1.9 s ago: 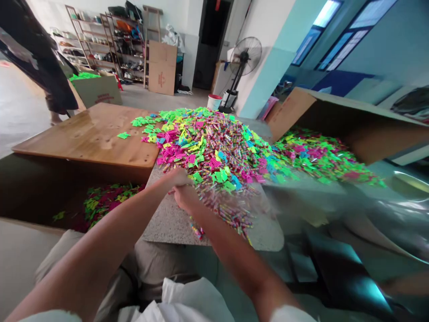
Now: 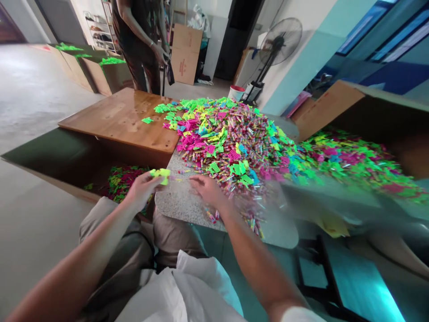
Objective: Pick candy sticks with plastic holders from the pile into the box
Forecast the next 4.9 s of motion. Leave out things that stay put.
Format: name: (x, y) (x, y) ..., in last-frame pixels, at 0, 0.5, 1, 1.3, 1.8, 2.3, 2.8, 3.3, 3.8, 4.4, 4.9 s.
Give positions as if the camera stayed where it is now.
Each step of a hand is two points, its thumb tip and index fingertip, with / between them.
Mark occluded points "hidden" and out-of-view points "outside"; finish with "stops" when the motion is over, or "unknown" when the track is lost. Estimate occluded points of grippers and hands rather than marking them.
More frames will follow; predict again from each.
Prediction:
pink plastic holder: hidden hidden hidden (187, 148) (176, 184) (175, 186) (177, 185) (177, 188) (174, 191) hidden hidden
striped candy stick: hidden hidden (203, 191) (207, 181) (189, 181) (194, 187) (195, 186) (191, 184) (189, 189) hidden hidden
left hand: (163, 178)/(163, 176) (173, 158)/(174, 156) unknown
right hand: (193, 182)/(189, 180) (185, 172)/(186, 172) (201, 193)/(198, 192) (207, 185)/(204, 184) (193, 184)/(189, 180) (190, 189)/(188, 187) (191, 189)/(189, 186) (192, 189)/(190, 187) (186, 193)/(185, 193) (195, 170)/(194, 169) (191, 171)/(190, 170)

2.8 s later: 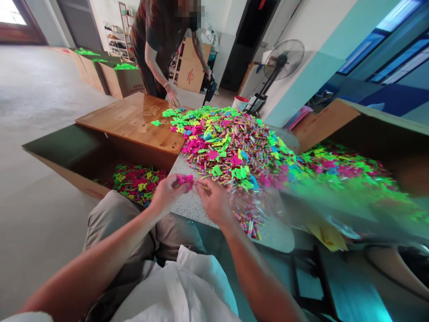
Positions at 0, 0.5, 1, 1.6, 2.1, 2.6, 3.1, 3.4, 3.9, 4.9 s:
pink plastic holder: hidden hidden hidden hidden hidden hidden (189, 178) (187, 180) (183, 185) hidden
left hand: (194, 184)/(189, 183) (187, 182)/(188, 181) (186, 186)/(186, 187) (160, 169)/(160, 167) unknown
right hand: (197, 186)/(195, 183) (198, 186)/(195, 185) (192, 189)/(190, 190) (199, 172)/(198, 170) (196, 172)/(194, 171) (218, 175)/(216, 174) (202, 182)/(201, 182) (200, 183)/(198, 184) (194, 184)/(196, 187) (202, 181)/(200, 179)

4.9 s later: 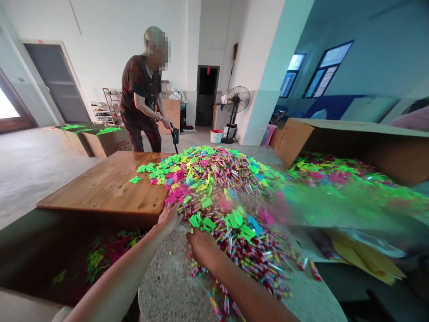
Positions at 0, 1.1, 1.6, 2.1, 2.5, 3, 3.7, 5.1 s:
pink plastic holder: hidden hidden hidden hidden (171, 242) (179, 262) (173, 264) hidden
striped candy stick: hidden (196, 265) (194, 299) (190, 303) (189, 271) (192, 259) (190, 262) hidden
left hand: (184, 216)/(185, 206) (173, 213)/(171, 208) (172, 208)/(170, 204) (172, 214)/(170, 211) (174, 243)/(175, 243) (179, 265)/(180, 262) (177, 270)/(178, 261) unknown
right hand: (192, 245)/(190, 243) (196, 269)/(197, 270) (190, 304)/(191, 302) (186, 305)/(188, 301) (193, 274)/(192, 267) (194, 272)/(192, 266) (192, 276)/(190, 268) (193, 242)/(192, 245)

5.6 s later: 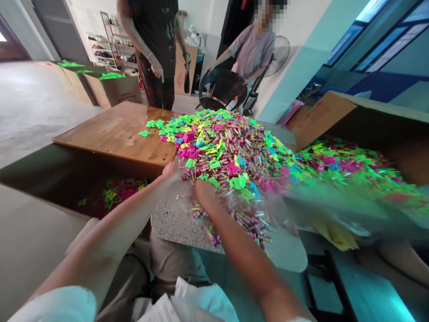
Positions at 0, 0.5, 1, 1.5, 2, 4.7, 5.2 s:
pink plastic holder: hidden (180, 186) (177, 206) (175, 209) (174, 210) hidden hidden
striped candy stick: hidden (204, 196) (190, 204) (187, 208) (187, 206) hidden hidden
green plastic holder: (203, 178) (203, 178) (203, 178) (203, 178) (203, 178) (203, 178) (190, 184)
striped candy stick: hidden hidden hidden hidden hidden (206, 212) (210, 203)
left hand: (186, 168)/(183, 169) (184, 185)/(184, 183) (179, 208)/(177, 211) stops
right hand: (194, 186)/(194, 188) (206, 196)/(206, 194) (192, 204)/(192, 202) (189, 209)/(189, 207) (189, 209)/(188, 209) (203, 210)/(200, 209) (213, 207)/(210, 204)

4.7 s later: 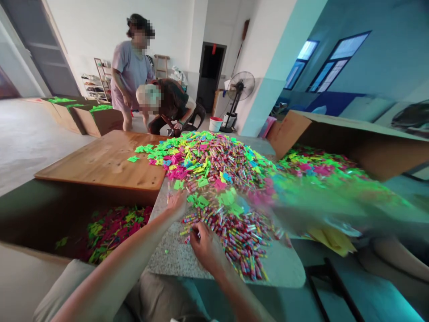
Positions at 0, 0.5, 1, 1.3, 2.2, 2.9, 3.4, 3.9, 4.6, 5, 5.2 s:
green plastic holder: (193, 199) (180, 205) (176, 217) (177, 220) (173, 220) (169, 220) (168, 225) (158, 228) hidden hidden hidden
striped candy stick: (196, 233) (199, 223) (186, 228) (190, 227) (184, 230) (181, 228) (178, 232) (172, 234) hidden hidden hidden
right hand: (193, 233)/(191, 232) (201, 228)/(199, 225) (184, 235)/(184, 231) (191, 229)/(192, 227) (186, 235)/(184, 233) (180, 235)/(180, 233) (178, 237)/(177, 238) (171, 240)/(170, 238) (187, 209)/(185, 205) (197, 228)/(196, 230) (200, 230)/(198, 231)

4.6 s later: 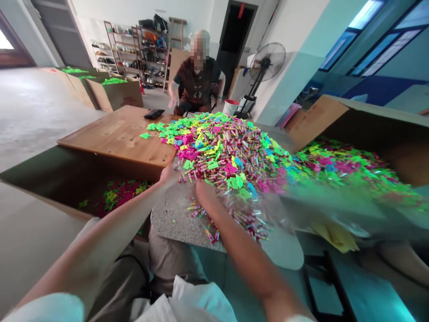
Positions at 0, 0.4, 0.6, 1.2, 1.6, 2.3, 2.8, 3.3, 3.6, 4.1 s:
green plastic holder: (188, 165) (188, 164) (187, 163) (176, 191) (171, 195) (167, 197) (170, 199) (166, 198) (167, 201) (169, 202)
striped candy stick: hidden (206, 205) (207, 206) (191, 197) (186, 200) stops
right hand: (196, 188)/(194, 183) (204, 205)/(203, 206) (207, 207)/(206, 208) (196, 196)/(195, 200) (191, 204)/(190, 204) (188, 208)/(187, 207) (188, 208)/(188, 210) (183, 207)/(180, 206) stops

